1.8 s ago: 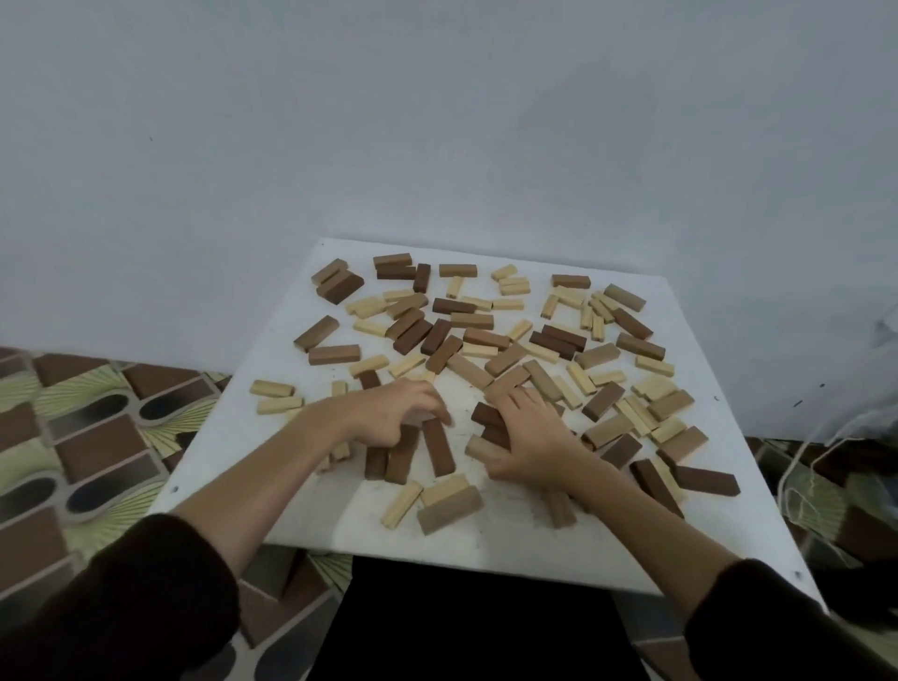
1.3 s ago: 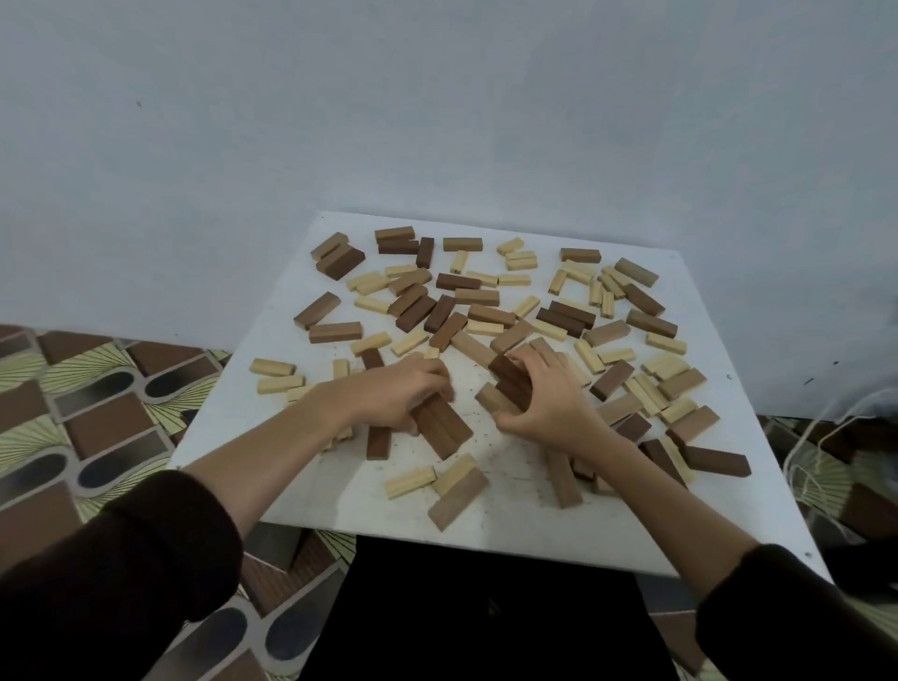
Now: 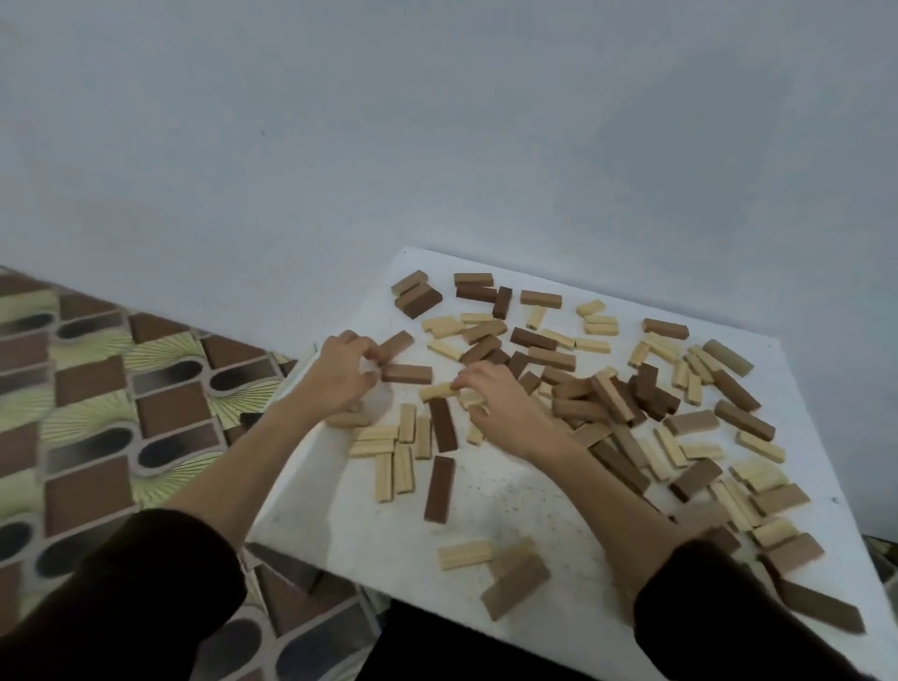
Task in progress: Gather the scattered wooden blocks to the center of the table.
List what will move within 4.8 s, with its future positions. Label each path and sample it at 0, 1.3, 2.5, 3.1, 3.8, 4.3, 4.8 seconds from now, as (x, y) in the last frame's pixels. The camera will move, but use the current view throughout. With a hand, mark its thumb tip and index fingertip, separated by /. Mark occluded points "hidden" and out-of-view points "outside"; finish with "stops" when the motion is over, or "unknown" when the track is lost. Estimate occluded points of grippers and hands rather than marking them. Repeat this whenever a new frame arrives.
brown wooden block: (391, 347) (391, 347) (391, 347) (391, 347) (400, 342) (394, 354) (387, 426)
brown wooden block: (407, 374) (407, 374) (407, 374) (407, 374) (411, 370) (406, 363) (398, 439)
bunch of pale wooden blocks: (368, 437) (372, 439) (388, 433) (545, 388) (543, 396) stops
pale wooden block: (407, 423) (407, 423) (407, 423) (407, 423) (407, 423) (416, 416) (430, 484)
left hand: (374, 372)/(378, 356) (376, 450)/(382, 409) (389, 441)/(387, 414) (551, 405)/(551, 370) (409, 370)/(400, 332) (401, 372)/(398, 330) (394, 459)/(413, 402)
right hand: (478, 404)/(453, 385) (401, 439)/(432, 397) (444, 410)/(450, 381) (584, 395)/(596, 358) (465, 425)/(430, 417) (442, 416)/(428, 409) (459, 469)/(422, 466)

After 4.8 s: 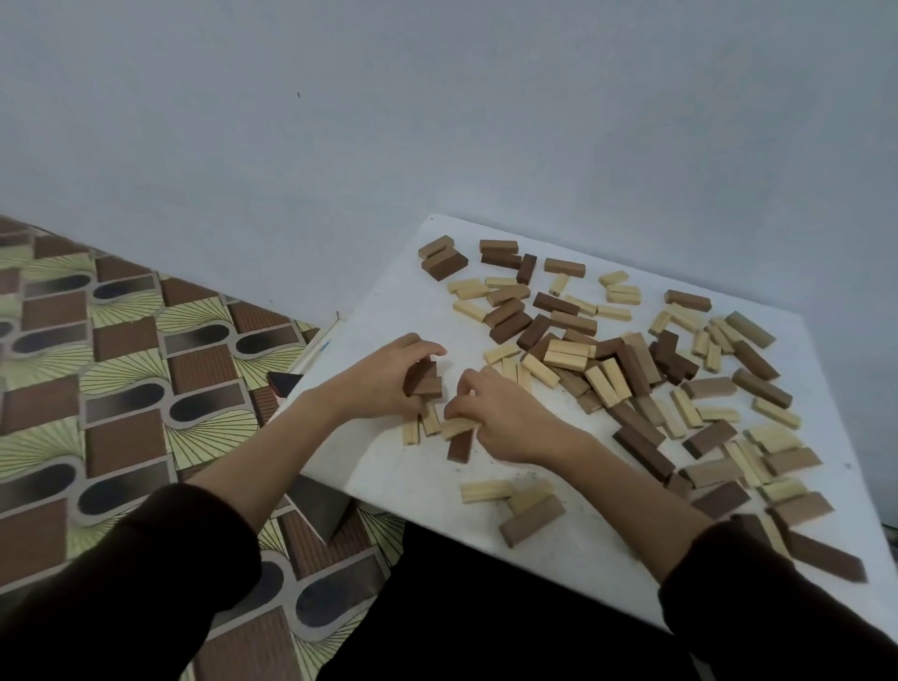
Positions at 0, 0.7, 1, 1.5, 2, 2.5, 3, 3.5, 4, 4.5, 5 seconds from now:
dark brown wooden block: (460, 445) (497, 427) (492, 420) hidden hidden hidden hidden hidden hidden hidden hidden
brown wooden block: (418, 374) (424, 420) hidden hidden hidden hidden hidden hidden hidden hidden hidden
brown wooden block: (428, 386) (438, 427) (456, 408) (548, 324) hidden hidden hidden hidden hidden hidden hidden
pale wooden block: (459, 425) (502, 413) (503, 417) hidden hidden hidden hidden hidden hidden hidden hidden
bunch of tan and pale wooden blocks: (521, 507) (521, 507) (521, 507) (521, 507) (521, 507) (521, 507) (534, 507) (550, 468) (621, 440) (657, 449) (647, 451)
tan wooden block: (638, 528) (638, 528) (638, 528) (638, 528) (638, 528) (638, 528) (626, 501) (674, 462) (714, 441) stops
left hand: (424, 404)/(443, 353) (429, 435)/(453, 409) (455, 422)/(448, 396) (558, 335)/(535, 323) (570, 334)/(566, 305) (535, 409)/(537, 383) (567, 555)/(544, 479) (554, 489)/(560, 446) (616, 455)/(649, 428) (665, 463)/(694, 427) (655, 472)/(671, 438)
right hand: (485, 416)/(450, 412) (529, 420)/(517, 394) (512, 429)/(517, 414) (604, 341)/(608, 331) (599, 328)/(597, 317) (636, 433)/(635, 414) (617, 491)/(630, 474) (671, 462)/(665, 441) (743, 515)/(700, 451) (722, 509)/(685, 464) (716, 506)/(681, 471)

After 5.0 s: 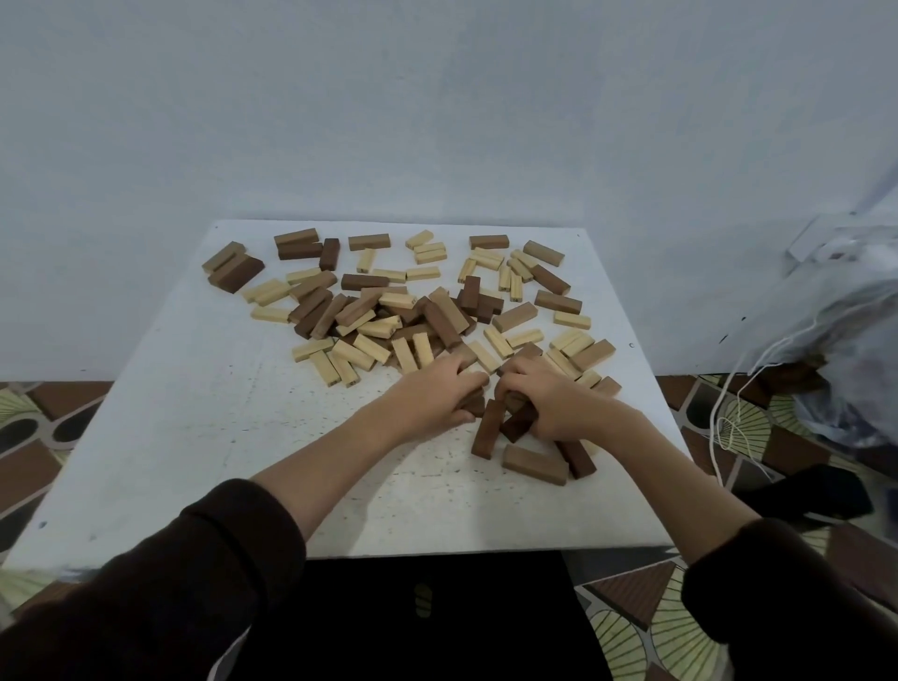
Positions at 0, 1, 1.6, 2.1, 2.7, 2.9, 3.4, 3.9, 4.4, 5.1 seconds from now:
bunch of tan and pale wooden blocks: (470, 393) (358, 283) hidden hidden hidden hidden hidden hidden hidden hidden
dark brown wooden block: (617, 428) (617, 428) (617, 428) (617, 428) (574, 426) (560, 426) (594, 399) (601, 417) (596, 390) (583, 395)
tan wooden block: (535, 465) (535, 465) (535, 465) (535, 465) (535, 465) (535, 465) (550, 470) (558, 451) (591, 445) (535, 343)
brown wooden block: (488, 428) (488, 428) (488, 428) (488, 428) (490, 409) (495, 413) (545, 448) (557, 440) hidden hidden
left hand: (477, 410)/(485, 374) (372, 277)/(358, 260) (357, 289)/(350, 253) (357, 278)/(350, 247) (512, 412)/(499, 378) (507, 422)/(497, 391) (536, 454)/(551, 431) (538, 436)/(550, 431) (574, 443)/(592, 428) (527, 350)/(521, 330)
right hand: (533, 420)/(500, 401) (388, 321)/(394, 278) (381, 324)/(408, 273) (385, 324)/(417, 269) (538, 404)/(557, 389) (539, 422)/(571, 407) (579, 398)/(591, 390) (603, 430)/(599, 413) (616, 401)/(602, 380) (572, 402)/(584, 376)

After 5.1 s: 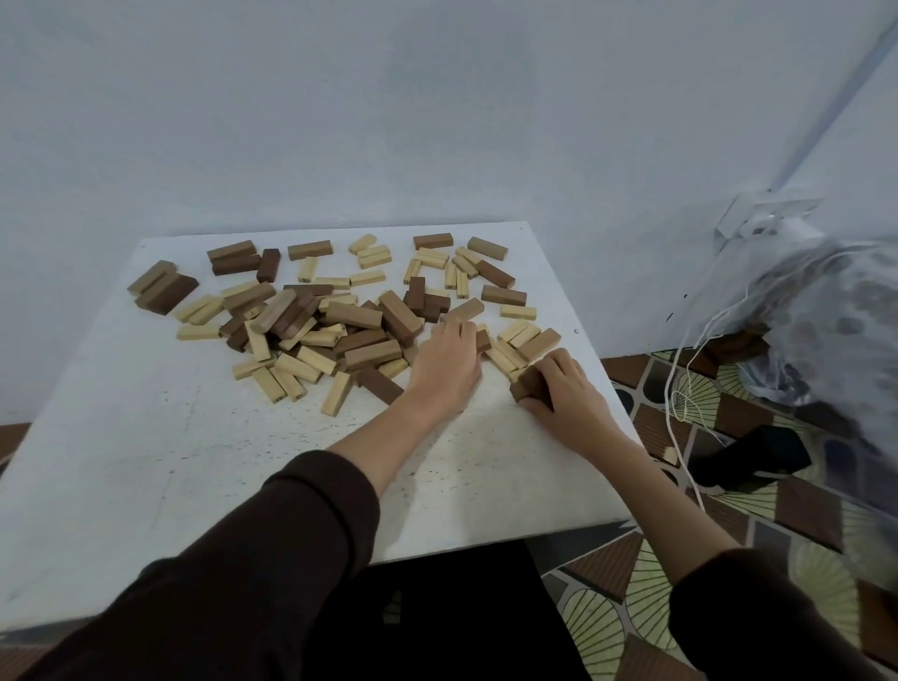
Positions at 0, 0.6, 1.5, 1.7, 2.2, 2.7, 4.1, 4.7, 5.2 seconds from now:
dark brown wooden block: (533, 385) (522, 399) (355, 263) (353, 285) hidden hidden hidden hidden hidden
left hand: (474, 346)/(467, 327) (482, 350)/(477, 331) (314, 275)/(296, 258) (324, 317)/(311, 285) (331, 348)/(303, 328) (325, 351)/(311, 324) (428, 335)/(465, 330) (457, 362)/(483, 319) (471, 354)/(484, 305)
right hand: (522, 393)/(531, 366) (505, 405)/(529, 399) (340, 272)/(366, 284) (343, 287)/(368, 280) (341, 322)/(359, 300) (351, 327)/(362, 309) (533, 348)/(496, 319) (518, 349)/(498, 311) (505, 351)/(501, 311)

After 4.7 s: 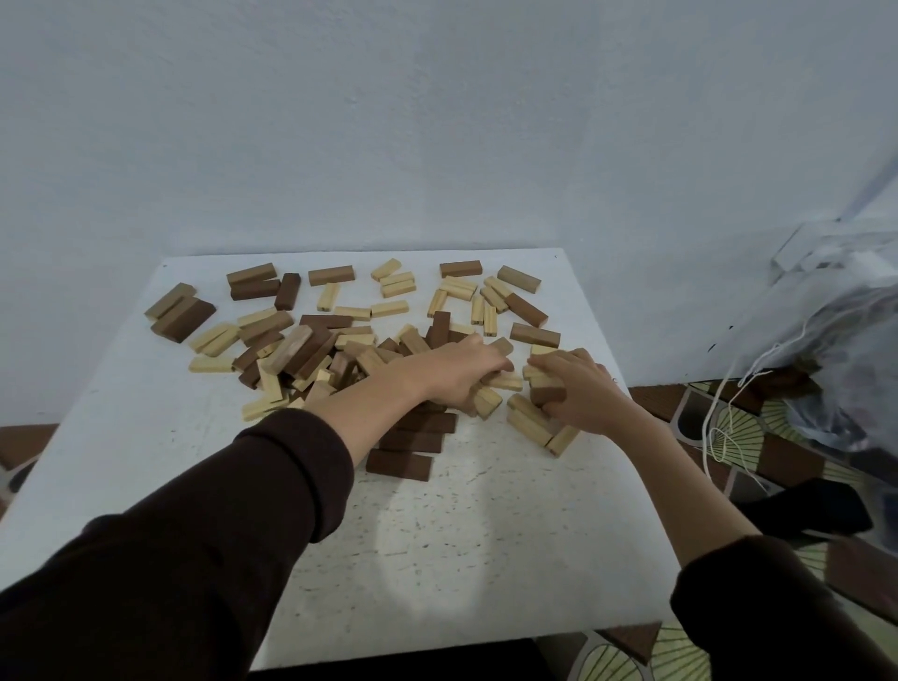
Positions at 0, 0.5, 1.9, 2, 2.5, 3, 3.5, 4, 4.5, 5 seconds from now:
bunch of tan and pale wooden blocks: (546, 385) (546, 384) (384, 354) (405, 351) hidden hidden hidden hidden hidden hidden
brown wooden block: (535, 336) (535, 336) (535, 336) (535, 336) (535, 336) (535, 336) (533, 331) (526, 334) (520, 314) (365, 329)
pale wooden block: (547, 355) (547, 355) (547, 355) (547, 355) (547, 355) (547, 355) (544, 343) (534, 348) (525, 329) (379, 339)
left hand: (480, 412)/(511, 363) (496, 404)/(513, 348) (313, 376)/(319, 329) (321, 359)/(332, 317) (496, 424)/(511, 372) (527, 419)/(523, 398) (506, 347)/(492, 326) (503, 344)/(494, 325) (487, 322)/(475, 300) (317, 326)/(312, 301)
right hand: (549, 400)/(527, 354) (534, 401)/(531, 354) (378, 360)/(385, 320) (398, 357)/(403, 323) (524, 417)/(549, 388) (552, 440)/(548, 407) (529, 342)/(542, 325) (526, 354)/(536, 323) (521, 334)/(532, 314) (368, 344)/(378, 315)

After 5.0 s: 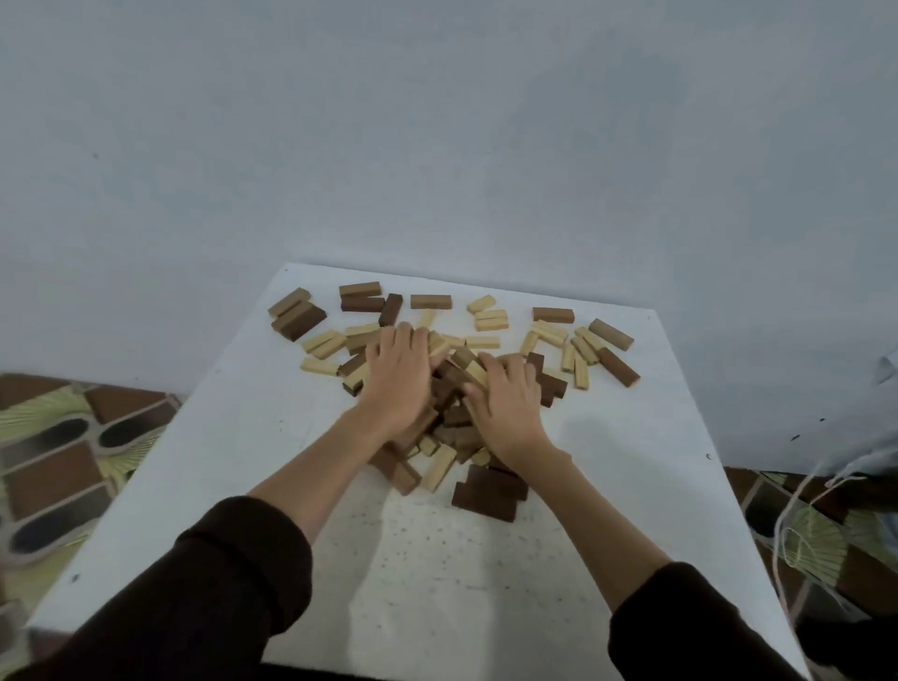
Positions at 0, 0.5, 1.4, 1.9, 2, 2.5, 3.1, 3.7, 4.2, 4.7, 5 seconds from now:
bunch of brown wooden blocks: (296, 315) (296, 315) (302, 313) (305, 320) (308, 318) (307, 312) (328, 347) (336, 335) (337, 332) (377, 325) (392, 355)
bunch of dark wooden blocks: (365, 298) (365, 298) (365, 298) (360, 298) (359, 298) (352, 302) (359, 331) (355, 325) (358, 324) (417, 318) (427, 353)
left hand: (424, 350)/(422, 325) (431, 378)/(428, 354) (293, 316)/(285, 286) (293, 297)/(280, 284) (320, 309)/(291, 285) (318, 320)/(289, 282) (329, 368)/(337, 316) (342, 348)/(329, 306) (341, 350)/(328, 308) (379, 343)/(383, 311) (395, 373)/(395, 323)
right hand: (470, 375)/(480, 349) (449, 399)/(473, 363) (410, 307)/(372, 307) (375, 307)/(370, 296) (366, 299)/(363, 287) (346, 309)/(349, 285) (356, 341)/(345, 321) (354, 336)/(353, 312) (356, 335)/(358, 313) (405, 338)/(409, 321) (415, 373)/(408, 341)

